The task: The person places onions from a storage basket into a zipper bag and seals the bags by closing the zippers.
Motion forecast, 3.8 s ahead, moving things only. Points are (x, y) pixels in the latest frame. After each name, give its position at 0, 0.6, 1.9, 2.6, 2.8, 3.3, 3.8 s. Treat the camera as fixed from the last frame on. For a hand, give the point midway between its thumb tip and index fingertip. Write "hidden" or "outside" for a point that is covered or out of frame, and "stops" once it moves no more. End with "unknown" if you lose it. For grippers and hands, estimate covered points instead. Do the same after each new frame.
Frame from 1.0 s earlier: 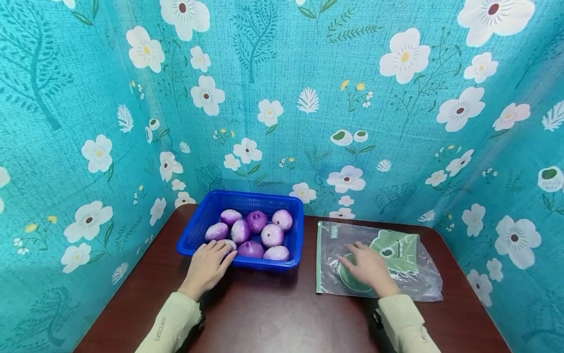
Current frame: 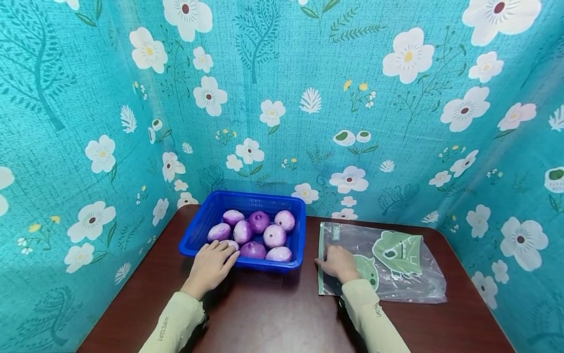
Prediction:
clear zipper bag with green print: (380, 261) (380, 260) (381, 260) (380, 258) (379, 257) (375, 250) (375, 245)
right hand: (326, 261) (330, 260) (334, 260) (335, 254) (336, 250) (337, 238) (342, 231)

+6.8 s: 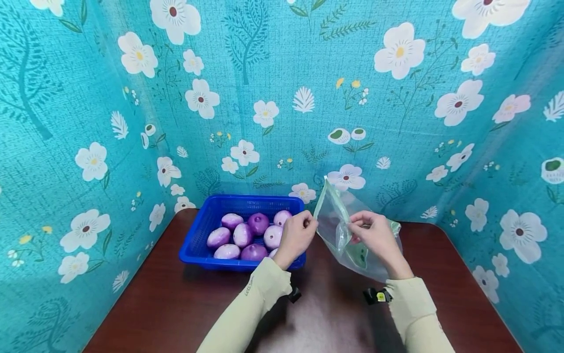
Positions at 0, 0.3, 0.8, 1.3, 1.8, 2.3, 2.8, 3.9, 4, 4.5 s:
clear zipper bag with green print: (354, 231) (352, 228) (349, 223) (349, 224) (347, 225) stops
left hand: (318, 225) (309, 219) (302, 218) (313, 225) (310, 226) (312, 227) (308, 228) (296, 228) stops
right hand: (354, 224) (370, 218) (383, 219) (369, 219) (368, 218) (365, 218) (366, 218) (380, 217) (376, 219) (387, 216)

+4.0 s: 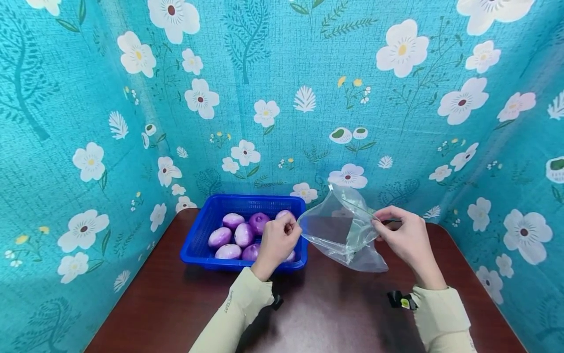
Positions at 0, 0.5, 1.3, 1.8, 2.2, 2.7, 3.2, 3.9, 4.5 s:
purple onion: (250, 252) (250, 252) (250, 252) (250, 252) (250, 252) (250, 252) (257, 256) (259, 256) (260, 241)
left hand: (298, 230) (294, 229) (301, 230) (297, 227) (276, 226) (258, 238) (264, 249) (266, 252) (270, 235)
right hand: (378, 219) (389, 217) (376, 220) (373, 218) stops

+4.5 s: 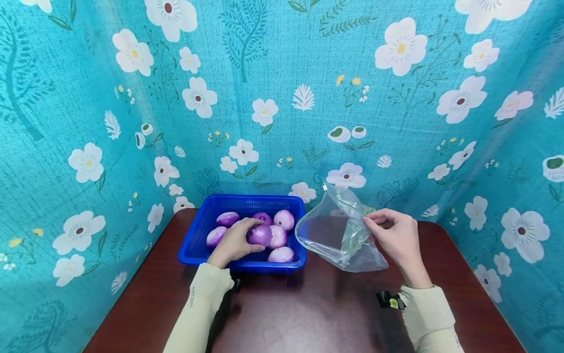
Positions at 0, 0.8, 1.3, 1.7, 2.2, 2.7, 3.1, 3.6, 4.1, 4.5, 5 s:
clear zipper bag with green print: (342, 229) (342, 229) (343, 229) (342, 230) (343, 230) (344, 230) (344, 234) (345, 240) stops
purple onion: (259, 235) (266, 220) (278, 213) (297, 219) (313, 227) (314, 223) (318, 239) (350, 248) stops
left hand: (268, 235) (271, 220) (281, 221) (298, 225) (317, 231) (320, 233) (318, 235) (313, 233) (285, 231) (255, 227) (251, 232)

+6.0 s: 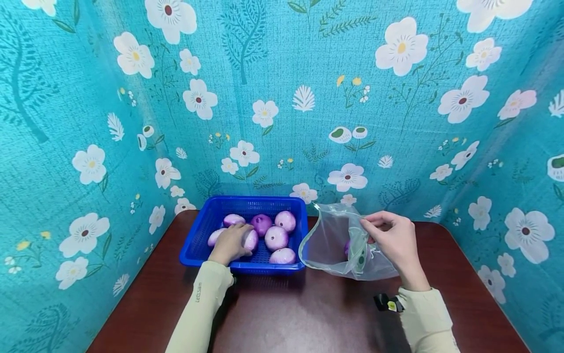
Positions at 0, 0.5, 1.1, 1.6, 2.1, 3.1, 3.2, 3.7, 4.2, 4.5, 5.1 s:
pale purple and white onion: (249, 239) (260, 226) (277, 225) (291, 228) (312, 244) (342, 253) stops
left hand: (257, 240) (268, 226) (284, 224) (297, 228) (320, 246) (310, 245) (306, 244) (274, 211) (268, 219) (266, 225) (268, 232)

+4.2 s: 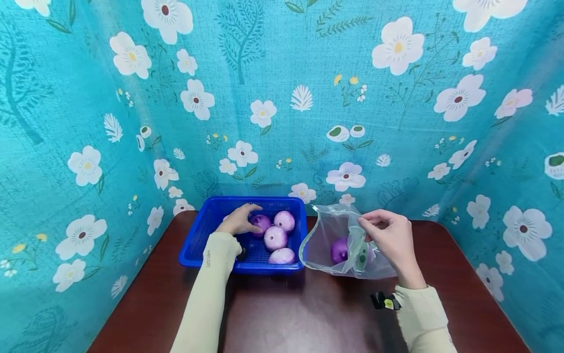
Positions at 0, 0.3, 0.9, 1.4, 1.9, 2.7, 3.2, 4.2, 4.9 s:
dark purple onion: (261, 226) (260, 225) (261, 229) (260, 223) (264, 214) (288, 231) (308, 242) (332, 257) (330, 253)
left hand: (267, 219) (265, 225) (267, 232) (266, 226) (273, 217) (295, 234) (314, 246) (320, 250) (314, 245)

